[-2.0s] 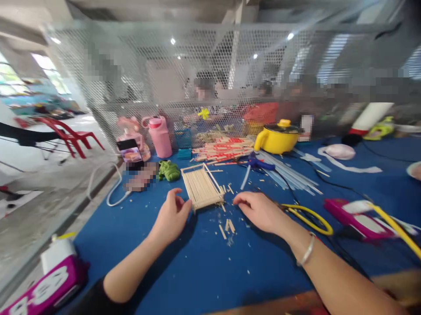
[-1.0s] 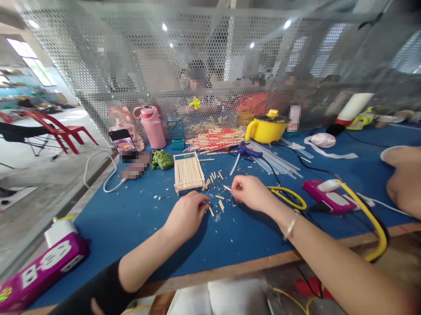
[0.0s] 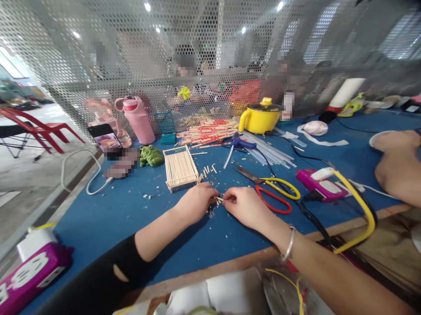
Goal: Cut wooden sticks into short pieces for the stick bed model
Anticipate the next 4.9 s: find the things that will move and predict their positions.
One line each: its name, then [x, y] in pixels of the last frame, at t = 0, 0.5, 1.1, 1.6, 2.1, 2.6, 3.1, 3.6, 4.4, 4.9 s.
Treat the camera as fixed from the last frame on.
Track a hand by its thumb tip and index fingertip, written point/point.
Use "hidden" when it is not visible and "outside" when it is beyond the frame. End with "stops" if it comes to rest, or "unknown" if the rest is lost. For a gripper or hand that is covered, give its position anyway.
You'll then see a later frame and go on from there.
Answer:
scissors with red and yellow handles: [259, 181] [259, 181] [259, 181] [259, 181] [259, 181] [260, 180] [258, 183] [224, 203] [222, 205] [222, 208]
bunch of short wooden sticks: [218, 199] [220, 203] [206, 196] [205, 198] [208, 202] [202, 192] [201, 193] [206, 199] [209, 200] [212, 203]
left hand: [213, 198]/[221, 199] [214, 201]/[216, 202] [203, 193]/[207, 198] [209, 195]/[207, 206] [212, 201]/[212, 213] [201, 193]/[203, 199] [202, 197]/[204, 201] [207, 201]/[209, 208] [207, 206]/[211, 212] [207, 212]/[216, 214]
right hand: [227, 200]/[224, 203] [233, 198]/[233, 206] [208, 188]/[209, 199] [206, 192]/[204, 200] [206, 200]/[201, 203] [263, 185]/[258, 177] [265, 201]/[254, 181] [244, 219]/[218, 199] [227, 218]/[225, 206] [235, 217]/[230, 210]

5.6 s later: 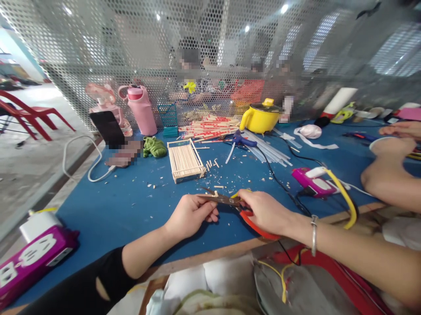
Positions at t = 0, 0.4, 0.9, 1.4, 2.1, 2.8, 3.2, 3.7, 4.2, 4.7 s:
scissors with red and yellow handles: [234, 202] [232, 200] [257, 176] stops
bunch of short wooden sticks: [215, 195] [216, 201] [214, 195] [198, 190] [199, 195] [198, 194] [198, 194] [198, 194] [200, 197] [200, 198]
left hand: [220, 202]/[220, 213] [222, 202]/[220, 214] [220, 197]/[219, 200] [204, 188]/[203, 189] [212, 201]/[203, 189] [112, 129]/[103, 127] [106, 114]/[91, 109] [186, 205]/[188, 199] [202, 200]/[204, 194] [204, 201]/[204, 194]
right hand: [244, 210]/[242, 207] [240, 206]/[242, 208] [259, 187]/[270, 183] [209, 170]/[204, 167] [214, 164]/[212, 166] [216, 169]/[212, 167] [215, 167]/[211, 165] [222, 171]/[214, 170] [216, 171]/[217, 173] [222, 197]/[222, 205]

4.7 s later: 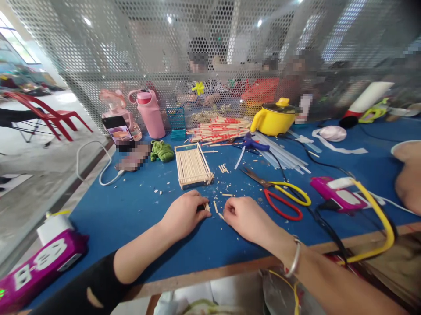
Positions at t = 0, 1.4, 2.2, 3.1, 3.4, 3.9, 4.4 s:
wooden stick bed model: [193, 165] [188, 159] [197, 158] stops
bunch of short wooden sticks: [207, 207] [208, 206] [208, 206] [214, 206] stops
left hand: [211, 212]/[211, 204] [178, 177]/[177, 174] [197, 180]/[191, 168] [215, 212]/[218, 194] [214, 213]/[218, 191] [217, 210]/[224, 198] [220, 215]/[223, 195]
right hand: [230, 208]/[230, 217] [226, 169]/[212, 166] [234, 192]/[223, 183] [223, 202]/[221, 208] [221, 213]/[220, 214] unknown

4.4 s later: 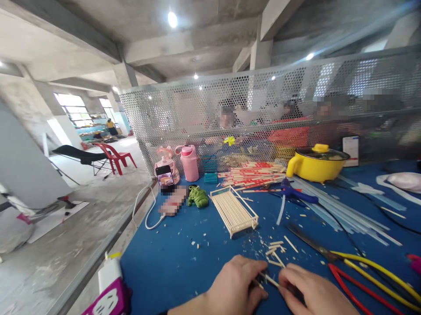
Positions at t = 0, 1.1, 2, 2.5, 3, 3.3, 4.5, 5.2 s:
scissors with red and yellow handles: [330, 255] [330, 255] [330, 255] [330, 255] [328, 255] [342, 272] [341, 274] [340, 275]
short wooden stick: hidden [256, 265] [259, 272] [262, 281] [250, 257] [246, 253] hidden hidden
left hand: [271, 298]/[270, 265] [254, 267]/[259, 269] [264, 281]/[263, 281] [269, 285]/[266, 284] [256, 260]/[256, 268] [251, 253]/[252, 256] [254, 287]/[258, 280] [249, 283]/[252, 286]
right hand: [282, 281]/[283, 293] [342, 264]/[335, 253] [261, 265]/[261, 280] [262, 275]/[266, 293] [349, 272]/[338, 250] [350, 287]/[327, 255] [351, 301]/[338, 264] [268, 299]/[267, 306]

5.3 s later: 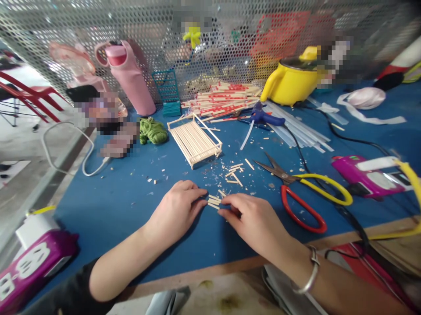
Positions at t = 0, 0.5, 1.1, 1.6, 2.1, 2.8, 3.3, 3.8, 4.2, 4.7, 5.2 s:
scissors with red and yellow handles: [287, 179] [287, 179] [287, 179] [287, 179] [287, 179] [287, 179] [287, 179] [287, 179] [287, 179] [287, 179] [292, 169]
bunch of short wooden sticks: [214, 202] [214, 202] [215, 206] [215, 206] [215, 206] [215, 206] [215, 206] [215, 206] [216, 209] [216, 221] [216, 221]
left hand: [205, 199]/[210, 194] [206, 199]/[215, 196] [210, 207]/[218, 195] [213, 206]/[218, 206] [213, 201]/[217, 198] [191, 143]/[192, 142] [197, 145]/[198, 143] [214, 212]/[220, 202] [216, 206]/[215, 203] [215, 205]/[215, 209] [207, 176]/[209, 183]
right hand: [223, 208]/[221, 205] [225, 201]/[219, 200] [232, 199]/[226, 195] [247, 170]/[234, 168] [235, 187]/[228, 178] [235, 142]/[230, 131] [245, 149]/[242, 149] [236, 197]/[227, 196] [247, 186]/[239, 177] unknown

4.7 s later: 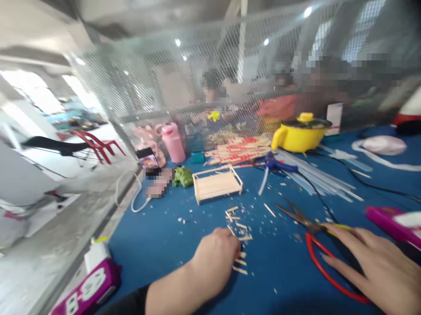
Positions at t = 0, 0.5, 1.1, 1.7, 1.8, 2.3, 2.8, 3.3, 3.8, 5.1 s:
scissors with red and yellow handles: [312, 227] [306, 215] [242, 227] [237, 230] [237, 230] [237, 228] [237, 230] [302, 207] [299, 219] [299, 219]
bunch of short wooden sticks: [240, 264] [240, 264] [240, 264] [240, 264] [240, 264] [240, 264] [240, 264] [240, 264] [240, 264] [232, 256]
short wooden stick: hidden [226, 215] [224, 219] [228, 225] [227, 224] [228, 228] [228, 226] [229, 234] hidden hidden
left hand: [235, 248]/[236, 254] [227, 217]/[229, 224] [226, 222]/[227, 228] [228, 229]/[236, 231] [227, 229]/[235, 231] [226, 226]/[232, 229] [227, 230]/[238, 230] [230, 237]/[230, 231] [231, 243]/[240, 244] [228, 256]/[229, 259]

